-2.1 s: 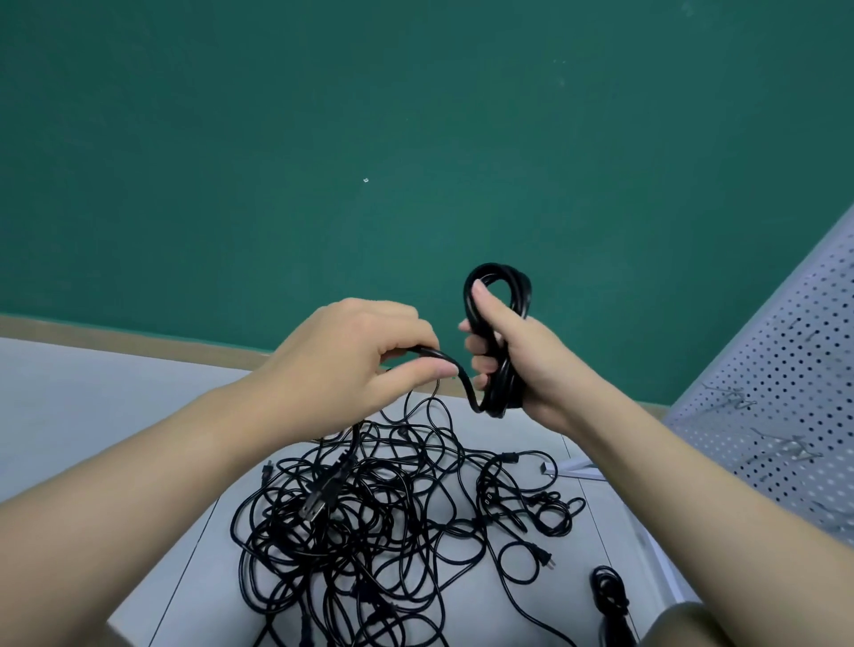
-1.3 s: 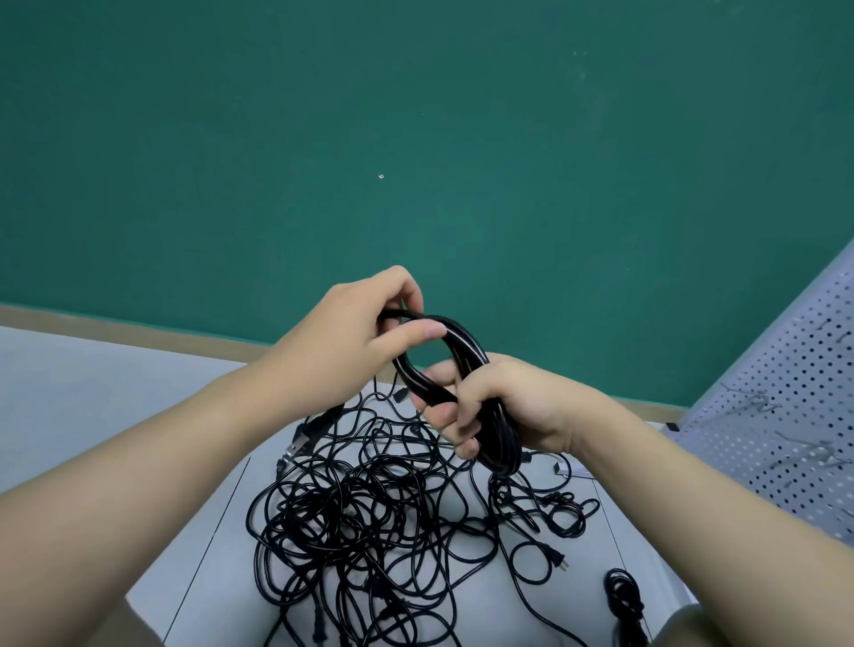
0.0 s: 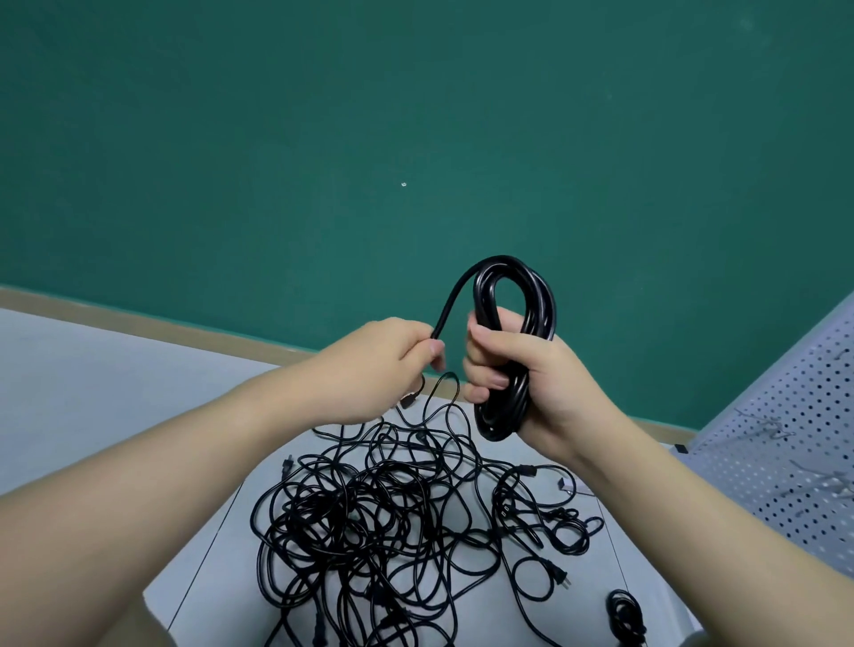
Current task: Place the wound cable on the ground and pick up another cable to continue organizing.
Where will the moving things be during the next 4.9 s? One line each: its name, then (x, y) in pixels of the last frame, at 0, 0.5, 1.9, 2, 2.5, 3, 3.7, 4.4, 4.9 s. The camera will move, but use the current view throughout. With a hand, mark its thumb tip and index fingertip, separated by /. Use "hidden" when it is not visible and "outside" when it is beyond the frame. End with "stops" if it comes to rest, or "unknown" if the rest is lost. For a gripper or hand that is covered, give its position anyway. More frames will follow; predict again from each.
coiled black power cable: (511, 344) (482, 396) (458, 439) (454, 443) (490, 358) (477, 385) (401, 479) (451, 398) (474, 358)
left hand: (434, 345)/(439, 367) (458, 328)/(458, 325) (437, 376)/(392, 385) (450, 374)/(401, 379) (449, 360)/(446, 390) (436, 428)/(398, 440) (472, 474)/(440, 466) (476, 367)/(433, 415) (438, 354)/(442, 383)
right hand: (466, 335)/(480, 339) (462, 411)/(438, 401) (440, 461)/(450, 488) (433, 470)/(449, 496) (460, 364)/(463, 393) (459, 399)/(481, 416) (413, 499)/(431, 507) (430, 419)/(439, 450) (441, 386)/(477, 405)

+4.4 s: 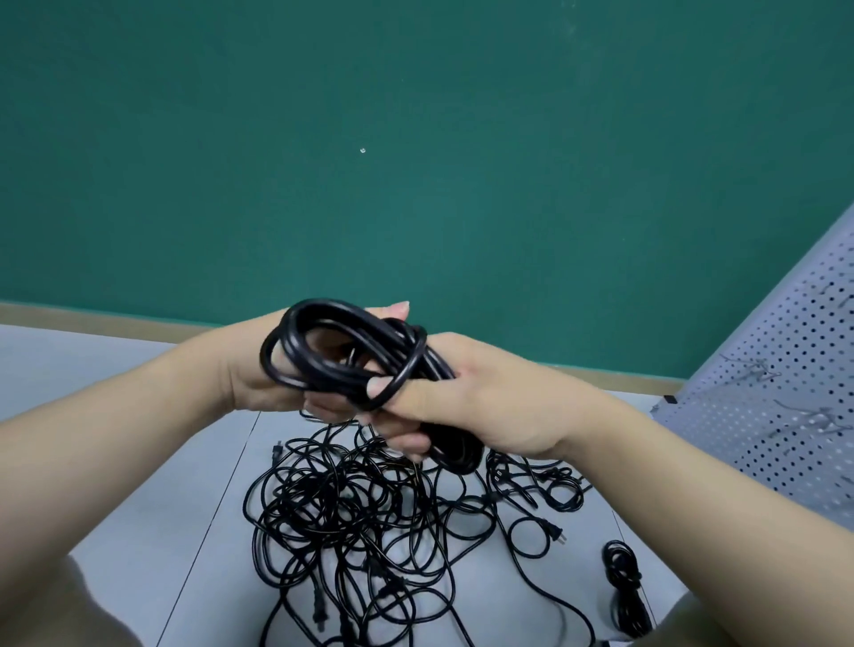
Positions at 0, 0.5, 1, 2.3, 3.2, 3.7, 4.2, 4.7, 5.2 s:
coiled black power cable: (387, 367) (414, 322) (409, 290) (426, 301) (436, 320) (438, 305) (430, 304) (418, 311) (428, 311)
left hand: (408, 330)/(375, 386) (386, 323)/(385, 352) (380, 317)/(380, 345) (413, 258)/(389, 323) (393, 286)/(375, 317) (410, 287)/(421, 306) (383, 296)/(394, 293) (376, 305)/(391, 305) (381, 300)/(398, 292)
right hand: (364, 390)/(374, 423) (377, 355)/(409, 370) (379, 308)/(394, 314) (411, 271)/(410, 283) (416, 276)/(419, 296) (407, 296)/(409, 292) (401, 298)/(400, 291) (391, 306)/(392, 291) (404, 291)/(410, 288)

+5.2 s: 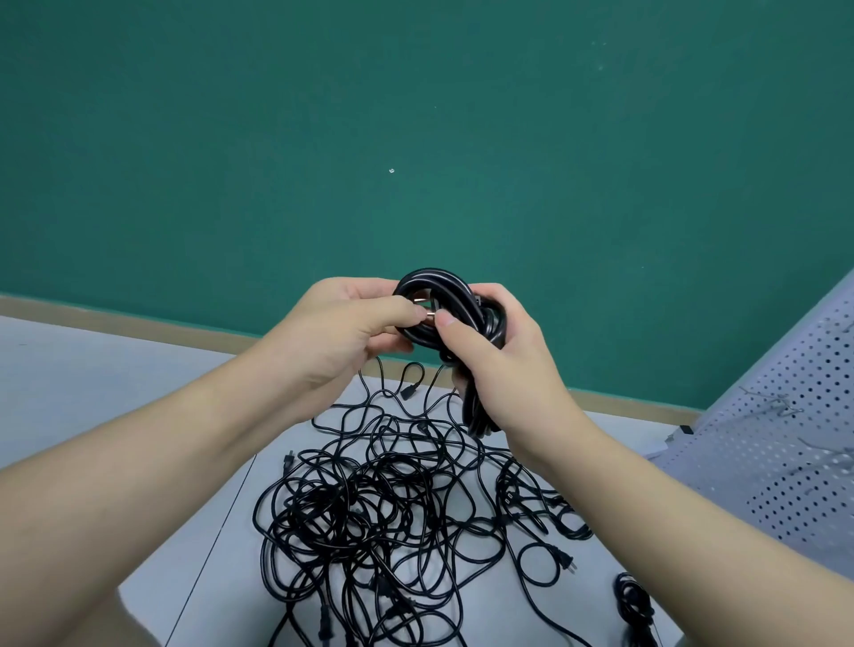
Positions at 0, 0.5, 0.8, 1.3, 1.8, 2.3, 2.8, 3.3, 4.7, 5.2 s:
coiled black power cable: (464, 334) (477, 349) (476, 352) (474, 339) (465, 345) (483, 335) (471, 342) (470, 358) (613, 581) (615, 611)
left hand: (419, 321)/(434, 314) (431, 283)/(455, 305) (432, 284)/(455, 309) (428, 315)/(440, 286) (442, 324)/(415, 306) (416, 317)/(386, 339) (402, 267)/(387, 308) (452, 326)/(457, 352) (599, 592)/(595, 592) (583, 616)/(605, 617)
right hand: (443, 314)/(448, 311) (461, 306)/(451, 311) (460, 312)/(449, 313) (457, 302)/(450, 313) (424, 354)/(429, 321) (476, 336)/(479, 313) (464, 329)/(453, 321) (466, 323)/(458, 308) (615, 587)/(609, 575) (625, 612)/(611, 602)

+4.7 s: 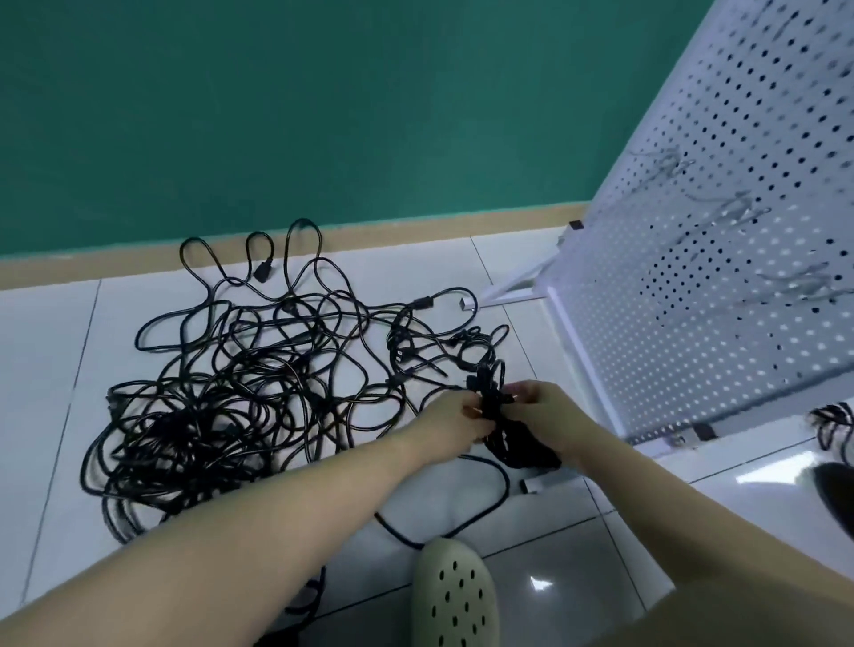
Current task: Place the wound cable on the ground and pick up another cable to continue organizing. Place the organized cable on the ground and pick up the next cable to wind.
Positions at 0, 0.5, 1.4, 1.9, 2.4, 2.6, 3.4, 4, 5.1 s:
coiled black power cable: (499, 414) (513, 432) (511, 421) stops
black extension cable with socket end: (471, 347) (471, 347) (471, 342) (467, 348) (398, 343) (353, 296) outside outside outside
left hand: (486, 428)/(484, 428) (484, 445)/(506, 437) (398, 365)/(398, 354) (413, 355)/(405, 345) (342, 343)/(340, 346) (274, 304)/(270, 309) outside unknown
right hand: (505, 415)/(500, 405) (525, 426)/(509, 423) (480, 374)/(466, 368) (444, 378)/(433, 361) (410, 342)/(415, 355) (372, 275)/(374, 285) unknown

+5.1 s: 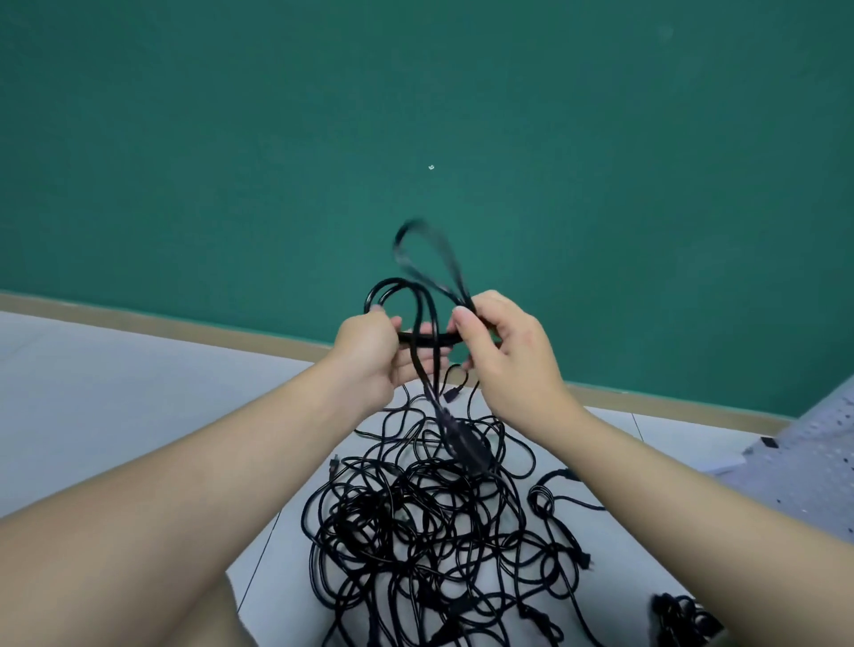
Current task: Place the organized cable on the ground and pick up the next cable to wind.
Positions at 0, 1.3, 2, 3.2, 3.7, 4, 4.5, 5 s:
black extension cable with socket end: (427, 320) (498, 310) (427, 373) (514, 274) (521, 317) (555, 318) (586, 334) (612, 345)
left hand: (380, 308)/(400, 318) (409, 305)/(414, 354) (452, 323)/(450, 361) (442, 326)/(435, 377) (504, 370)/(504, 415) (507, 371)/(484, 441) (500, 373)/(506, 416) (518, 396)/(474, 462)
right hand: (457, 311)/(453, 338) (582, 315)/(577, 317) (462, 354)/(438, 399) (606, 264)/(586, 267) (505, 348)/(480, 362) (535, 313)/(531, 345) (589, 297)/(568, 317) (626, 284)/(620, 304)

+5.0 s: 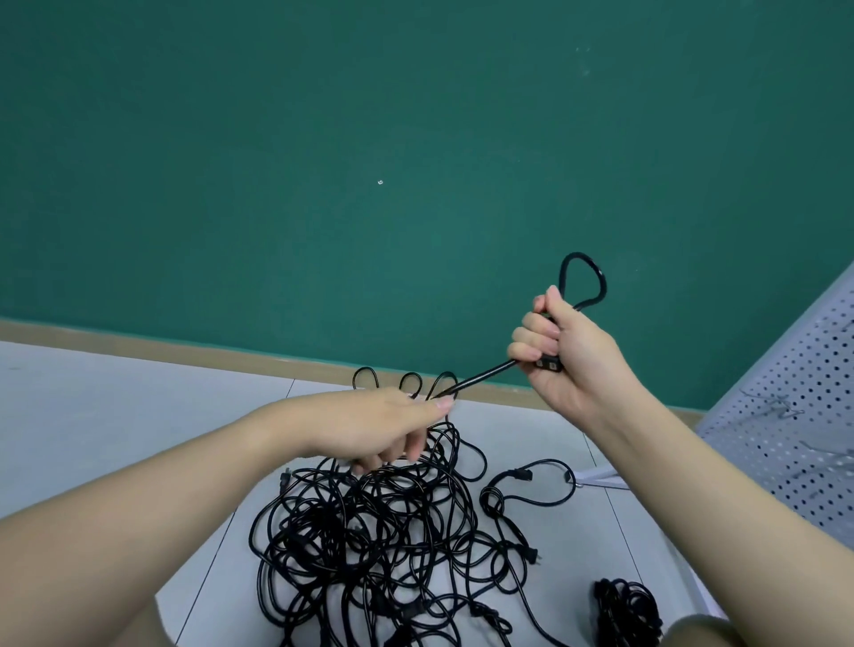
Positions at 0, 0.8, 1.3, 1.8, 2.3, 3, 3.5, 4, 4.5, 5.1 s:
black extension cable with socket end: (534, 344) (451, 389) (445, 413) (446, 420) (448, 407) (496, 355) (489, 340) (516, 335) (598, 353) (474, 401)
left hand: (452, 392)/(413, 457) (454, 368)/(434, 389) (446, 380)/(426, 369) (449, 381)/(393, 380) (408, 319)/(386, 350) (364, 317)/(336, 360) (433, 356)/(449, 389) (477, 397)/(471, 455) (437, 397)/(391, 417) (463, 339)/(437, 361)
right hand: (547, 290)/(541, 308) (432, 348)/(407, 418) (420, 426)/(412, 468) (410, 393)/(402, 466) (419, 435)/(419, 451) (484, 356)/(495, 384) (452, 346)/(430, 362) (488, 326)/(489, 368) (581, 318)/(582, 336) (430, 429)/(455, 417)

